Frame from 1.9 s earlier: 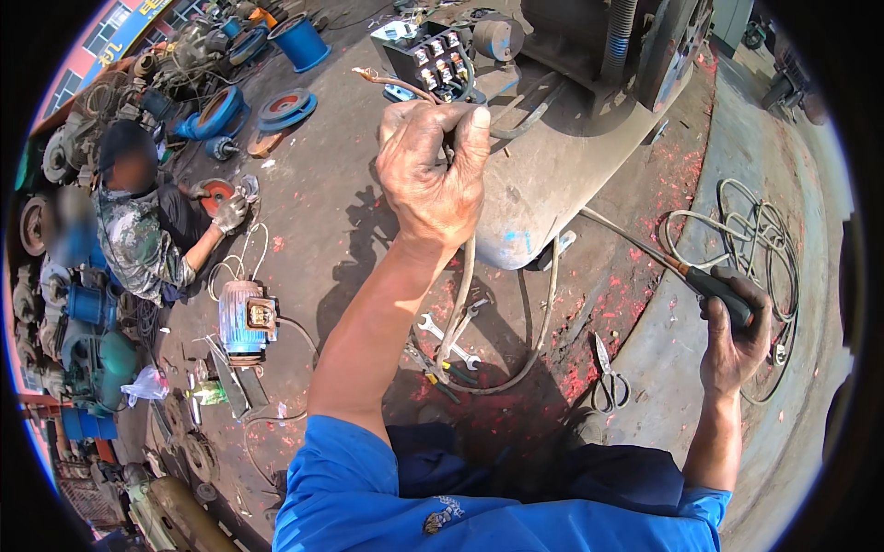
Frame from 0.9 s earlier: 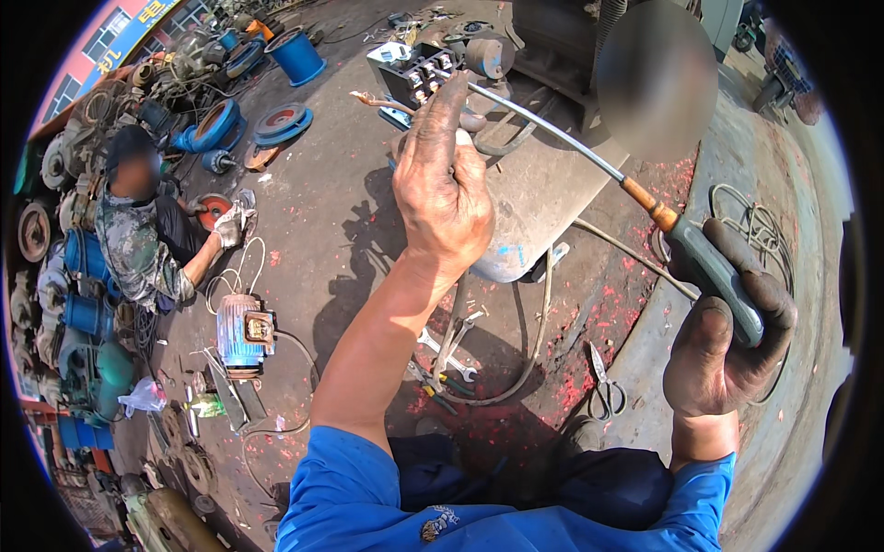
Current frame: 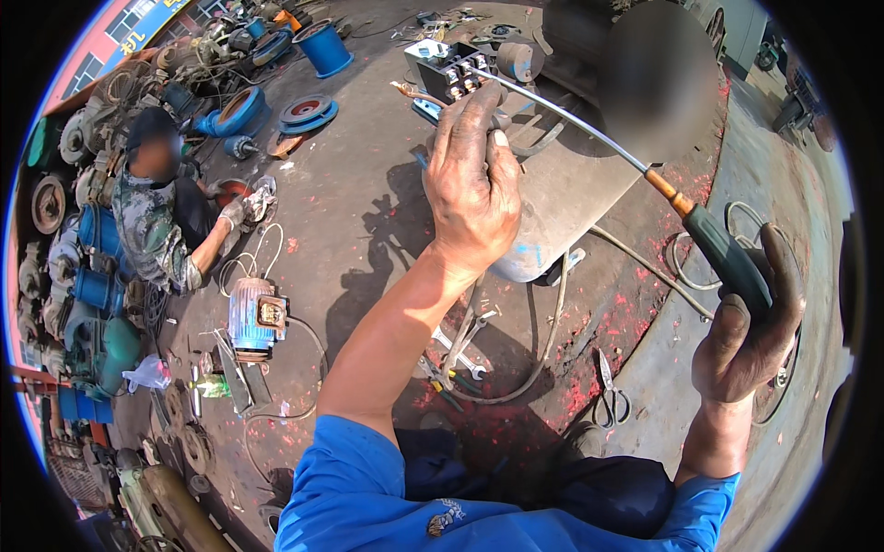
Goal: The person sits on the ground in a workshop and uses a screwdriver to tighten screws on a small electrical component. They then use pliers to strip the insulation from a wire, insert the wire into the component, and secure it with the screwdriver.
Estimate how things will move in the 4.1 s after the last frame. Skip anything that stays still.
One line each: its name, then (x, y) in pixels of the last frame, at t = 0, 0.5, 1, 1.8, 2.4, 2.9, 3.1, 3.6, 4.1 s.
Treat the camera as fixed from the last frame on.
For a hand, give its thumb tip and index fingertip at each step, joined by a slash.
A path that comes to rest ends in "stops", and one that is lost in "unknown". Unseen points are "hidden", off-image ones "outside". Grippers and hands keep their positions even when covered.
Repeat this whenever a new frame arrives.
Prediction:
long screwdriver with green and orange handle: (660, 184) (664, 178) (673, 172) (671, 170) (670, 172) (663, 181) (653, 190) (662, 238) (569, 203)
grey power cable with stripped wire ends: (477, 297) (474, 284) (470, 289) (476, 281) (475, 281) (477, 280) (476, 279) (468, 274) (455, 285)
left hand: (501, 144)/(493, 100) (496, 137)/(479, 126) (490, 132)/(475, 131) (488, 120)/(474, 118) (491, 121)/(481, 116) (492, 125)/(479, 112) (486, 119)/(478, 112) (480, 124)/(468, 115) (490, 135)/(487, 126)
right hand: (719, 296)/(756, 243) (738, 309)/(775, 238) (756, 302)/(790, 232) (774, 295)/(780, 235) (751, 298)/(793, 242) (716, 310)/(772, 252) (706, 317)/(756, 271) (637, 134)/(622, 98) (499, 90)/(511, 93)

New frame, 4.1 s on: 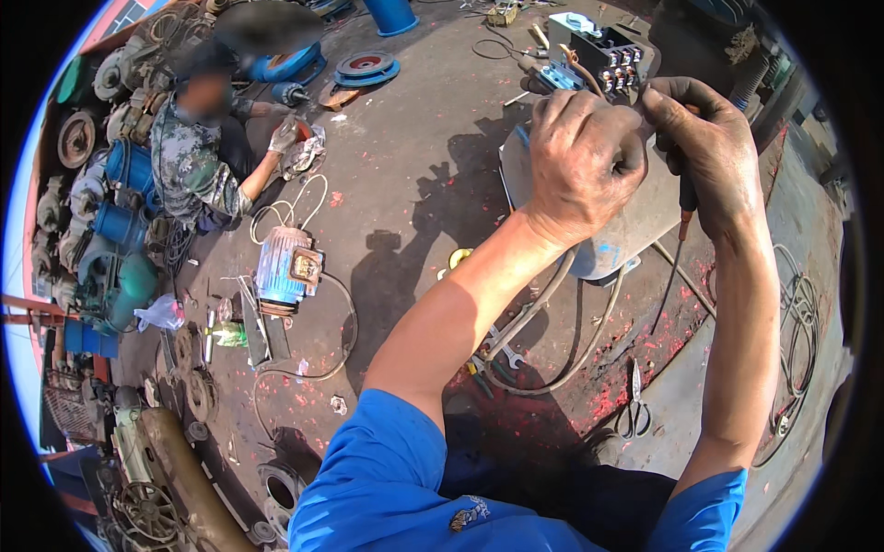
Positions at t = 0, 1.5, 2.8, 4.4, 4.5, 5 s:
long screwdriver with green and orange handle: (685, 221) (692, 236) (653, 224) (633, 233) (631, 228) (636, 226)
grey power cable with stripped wire ends: (559, 276) (546, 291) (595, 262) (597, 266) stops
left hand: (622, 131)/(630, 123) (634, 159)/(648, 150) (609, 134)/(619, 110) (611, 127)/(614, 91) (612, 123)/(606, 98) (613, 131)/(622, 104)
right hand: (648, 93)/(647, 97) (677, 117)/(677, 137) (626, 101)/(622, 107) (626, 86)/(621, 89) (625, 84)/(622, 87) (631, 78)/(624, 81)

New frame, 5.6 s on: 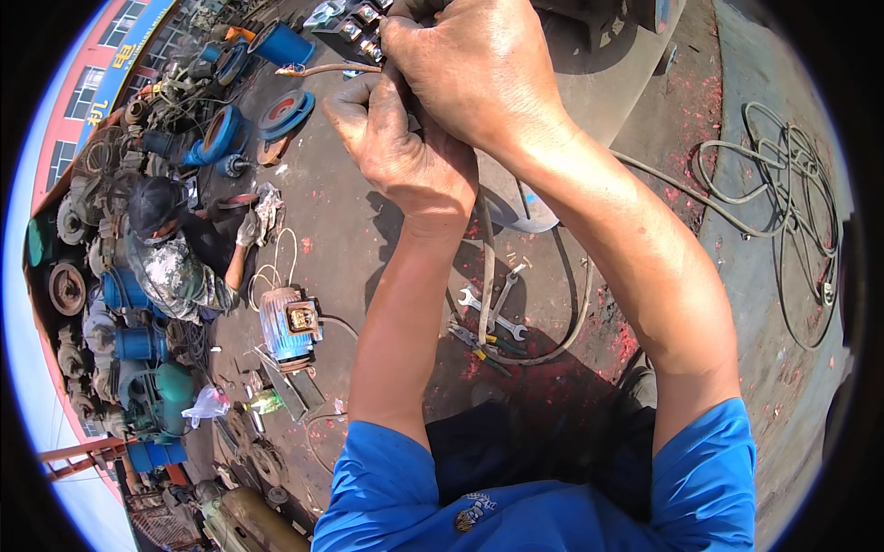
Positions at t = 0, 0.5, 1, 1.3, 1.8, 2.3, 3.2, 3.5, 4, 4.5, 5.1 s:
long screwdriver with green and orange handle: (521, 190) (509, 189) (497, 187) (494, 186) (645, 168) (787, 173) (662, 113) (649, 133) (659, 91) (656, 97) (659, 113)
grey power cable with stripped wire ends: (488, 246) (492, 228) (484, 230) (481, 226) (478, 226) (478, 217) (474, 209) (474, 211) (471, 211) (466, 200) (463, 206)
left hand: (413, 77)/(396, 85) (409, 90)/(404, 84) (390, 82)/(393, 91) (398, 81)/(393, 85) (436, 42)/(339, 12) (429, 43)/(339, 15) (386, 32)/(349, 20) (386, 30)/(348, 18) (437, 60)/(341, 9) (438, 68)/(353, 8) (430, 62)/(356, 9)
right hand: (401, 28)/(413, 24) (384, 32)/(398, 27) (385, 26)/(396, 17) (383, 31)/(399, 30) (611, 182)/(592, 154) unknown

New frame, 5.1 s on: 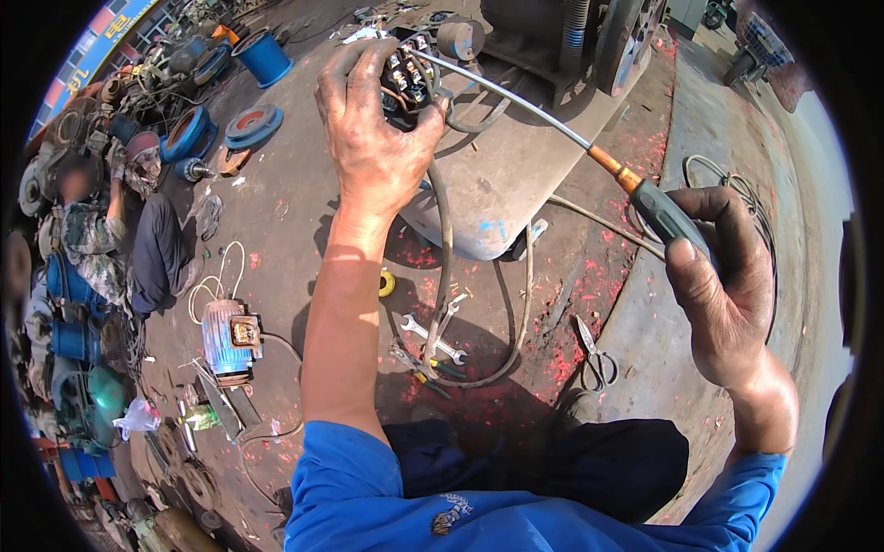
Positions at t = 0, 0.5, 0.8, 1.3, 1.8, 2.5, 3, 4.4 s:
long screwdriver with green and orange handle: (605, 160) (601, 169) (599, 170) (602, 165) (660, 157) (575, 209) (564, 215) (571, 216)
grey power cable with stripped wire ends: (445, 221) (442, 216) (441, 217) (445, 214) (440, 159) (434, 116) (464, 147) (495, 173)
left hand: (437, 102)/(400, 45) (410, 69)/(397, 51) (409, 68)/(397, 49) (412, 66)/(396, 48) (413, 92)/(391, 68) (448, 117)/(412, 97) (414, 92)/(406, 114) (449, 99)/(429, 97)
right hand: (662, 253)/(669, 210) (648, 249)/(646, 200) (650, 243)/(652, 199) (650, 245)/(651, 192) (674, 233)/(679, 191) (589, 255)/(597, 230) (584, 264)/(594, 235) (622, 277)/(625, 222)

